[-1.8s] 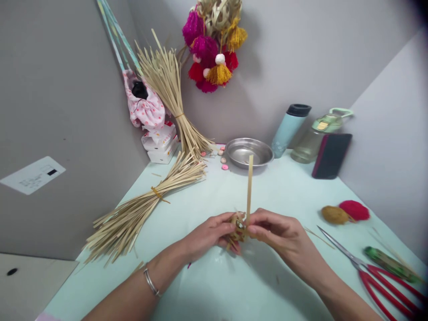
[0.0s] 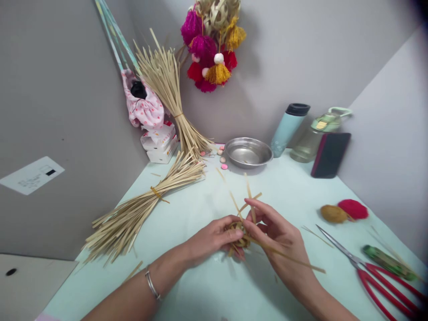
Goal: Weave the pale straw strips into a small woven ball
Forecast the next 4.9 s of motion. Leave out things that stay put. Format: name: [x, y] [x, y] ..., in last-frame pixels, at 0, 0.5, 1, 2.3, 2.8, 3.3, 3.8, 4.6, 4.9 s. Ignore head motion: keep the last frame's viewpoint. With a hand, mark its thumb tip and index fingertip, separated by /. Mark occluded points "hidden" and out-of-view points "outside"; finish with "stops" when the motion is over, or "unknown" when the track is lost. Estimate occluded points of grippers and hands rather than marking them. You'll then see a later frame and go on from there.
small woven straw ball with loose strip ends: [238, 234] [236, 234] [231, 232] [234, 228] [224, 214] [223, 212] [223, 213] [229, 218] [228, 217]
left hand: [246, 233]/[252, 230] [241, 225]/[248, 227] [237, 225]/[247, 219] [248, 244]/[246, 218] [234, 226]/[229, 204] [228, 225]/[227, 203] [228, 225]/[228, 202] [236, 231]/[234, 208] [234, 230]/[227, 206]
right hand: [244, 220]/[242, 202] [247, 222]/[244, 199] [258, 211]/[253, 205] [271, 217]/[269, 225] [247, 236]/[256, 258] [242, 232]/[249, 251] [243, 225]/[241, 236] [238, 229]/[234, 233] [237, 229]/[233, 231]

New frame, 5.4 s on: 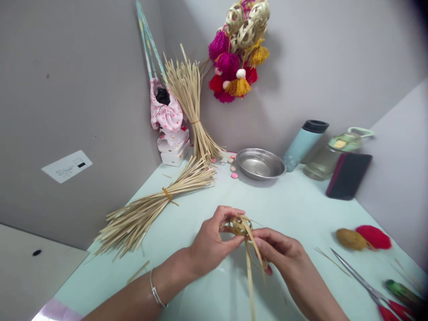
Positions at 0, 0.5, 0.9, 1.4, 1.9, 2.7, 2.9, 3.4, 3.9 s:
right hand: [250, 239]/[243, 241] [249, 239]/[244, 242] [248, 238]/[245, 245] [252, 237]/[245, 242] [251, 236]/[246, 241] [252, 239]/[250, 246] [248, 241]/[250, 247] [250, 240]/[251, 244] [253, 234]/[259, 243]

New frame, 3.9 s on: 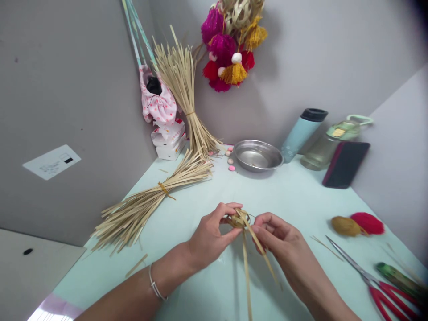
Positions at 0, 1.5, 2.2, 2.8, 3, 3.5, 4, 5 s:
small woven straw ball with loose strip ends: [239, 219] [245, 226] [257, 249] [263, 268] [261, 264] [253, 235] [248, 229] [251, 239]
left hand: [241, 229]/[238, 218] [248, 239]/[241, 223] [259, 269]/[256, 239] [262, 289]/[259, 253] [261, 285]/[258, 249] [255, 251]/[253, 225] [252, 240]/[250, 219] [252, 233]/[252, 226]
right hand: [249, 225]/[255, 233] [258, 221]/[257, 233] [257, 225]/[261, 234] [268, 210]/[270, 216] [271, 207]/[273, 211] [260, 217]/[256, 223] [252, 228]/[249, 219] [253, 218]/[252, 229]

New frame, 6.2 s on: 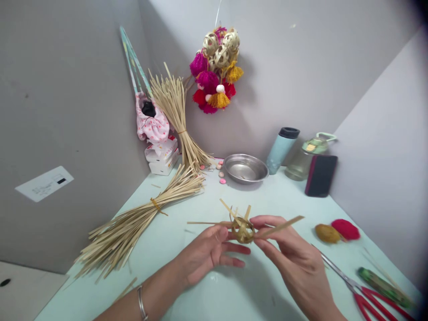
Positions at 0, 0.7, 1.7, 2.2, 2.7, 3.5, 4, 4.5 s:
small woven straw ball with loose strip ends: [243, 230] [230, 232] [223, 223] [224, 222] [224, 222] [226, 224] [230, 225] [229, 226]
left hand: [229, 228]/[244, 227] [226, 228]/[232, 221] [217, 217]/[223, 217] [217, 217]/[221, 215] [218, 217]/[222, 215] [219, 219]/[225, 217] [223, 222]/[225, 218] [222, 223]/[222, 215]
right hand: [256, 238]/[251, 239] [249, 242]/[248, 252] [230, 246]/[235, 258] [229, 247]/[232, 257] [231, 240]/[229, 253] [232, 240]/[230, 249] [235, 234]/[231, 242] [235, 237]/[237, 237]

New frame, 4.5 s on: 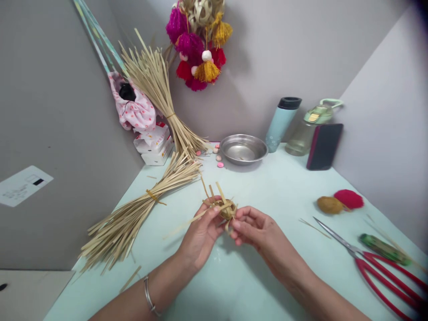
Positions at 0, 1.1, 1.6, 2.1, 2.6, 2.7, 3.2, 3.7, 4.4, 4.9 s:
small woven straw ball with loose strip ends: [227, 210] [230, 220] [232, 219] [228, 218] [227, 220] [227, 221] [231, 219] [232, 219] [233, 215] [229, 215]
left hand: [219, 207]/[220, 199] [225, 211]/[231, 206] [225, 208]/[232, 206] [223, 205]/[231, 206] [223, 207]/[232, 211] [223, 208]/[233, 212] [223, 207]/[237, 210] [224, 208]/[238, 211] [228, 210]/[238, 209] [226, 208]/[235, 207]
right hand: [233, 220]/[236, 219] [251, 203]/[251, 208] [260, 196]/[263, 200] [258, 196]/[257, 198] [236, 219]/[236, 214] [235, 220]/[235, 215] [242, 206]/[242, 212] [249, 203]/[246, 207] [254, 204]/[250, 207] [246, 212]/[244, 217]

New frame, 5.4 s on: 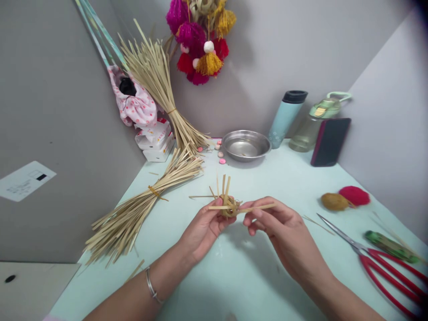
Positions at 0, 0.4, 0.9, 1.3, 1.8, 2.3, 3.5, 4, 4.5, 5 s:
right hand: [251, 208]/[250, 214] [254, 202]/[251, 210] [240, 223]/[243, 233] [240, 229]/[245, 242] [243, 235]/[249, 244] [241, 234]/[244, 242] [239, 217]/[240, 232] [246, 211]/[247, 228] [241, 223]/[249, 241] [243, 213]/[247, 228]

